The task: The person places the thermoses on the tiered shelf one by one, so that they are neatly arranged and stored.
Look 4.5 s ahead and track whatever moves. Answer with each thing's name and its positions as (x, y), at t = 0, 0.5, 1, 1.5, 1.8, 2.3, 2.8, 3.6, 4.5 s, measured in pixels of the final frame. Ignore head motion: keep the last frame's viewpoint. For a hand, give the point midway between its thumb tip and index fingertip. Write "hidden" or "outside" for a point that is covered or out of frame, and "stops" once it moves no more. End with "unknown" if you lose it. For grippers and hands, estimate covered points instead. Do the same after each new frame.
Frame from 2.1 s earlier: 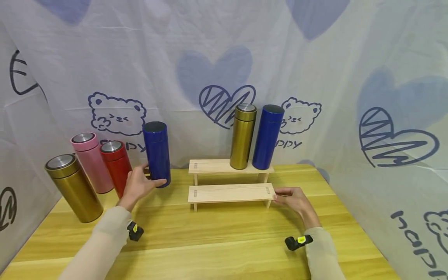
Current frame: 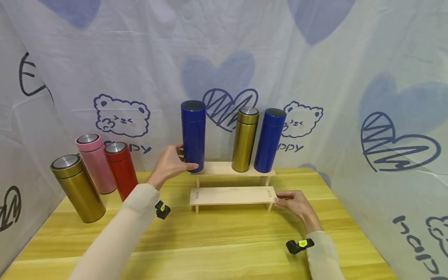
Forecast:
blue thermos: (194, 136) (205, 134) (214, 136) (217, 137) stops
left hand: (192, 155) (202, 152) (210, 153) (213, 154) stops

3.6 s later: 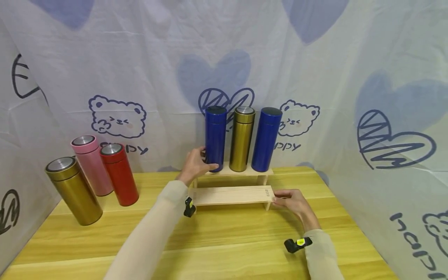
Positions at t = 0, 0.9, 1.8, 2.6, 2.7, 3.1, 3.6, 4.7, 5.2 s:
left hand: (211, 155) (211, 155) (173, 163) (149, 174) (147, 176) (136, 185) (125, 192) (92, 213) (79, 207)

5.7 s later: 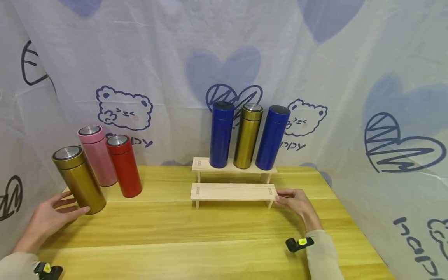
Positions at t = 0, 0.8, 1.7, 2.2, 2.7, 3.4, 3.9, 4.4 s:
gold thermos: (80, 180) (79, 180) (80, 181) (79, 182) (93, 178) (125, 177) (146, 175) (163, 172)
left hand: (86, 195) (91, 193) (90, 192) (91, 194) (105, 192) (133, 192) (152, 189) (168, 186)

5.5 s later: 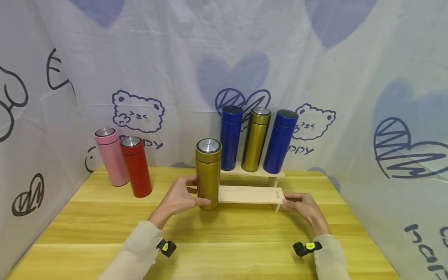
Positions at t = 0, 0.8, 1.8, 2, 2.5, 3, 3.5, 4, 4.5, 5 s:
gold thermos: (208, 174) (224, 171) (243, 171) (247, 170) (257, 171) (269, 168) (277, 169) (280, 169) stops
left hand: (207, 188) (221, 184) (238, 182) (241, 182) (250, 181) (260, 179) (268, 179) (272, 180) stops

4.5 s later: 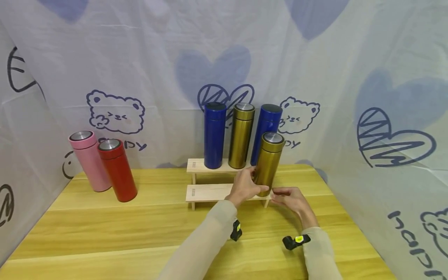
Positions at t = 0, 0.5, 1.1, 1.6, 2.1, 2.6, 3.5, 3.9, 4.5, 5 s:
left hand: (260, 175) (260, 175) (248, 179) (232, 179) (207, 182) (186, 182) (140, 188) (121, 194) (118, 185) (118, 183)

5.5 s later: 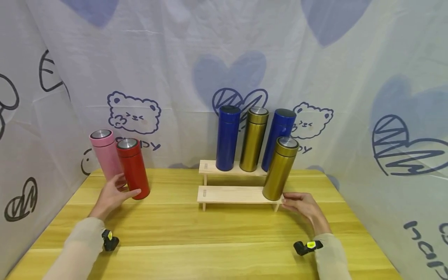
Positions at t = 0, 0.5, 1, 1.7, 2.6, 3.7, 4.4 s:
red thermos: (133, 169) (133, 169) (133, 169) (137, 170) (145, 165) (173, 161) (199, 162)
left hand: (138, 179) (141, 178) (142, 177) (145, 178) (153, 175) (177, 174) (201, 176)

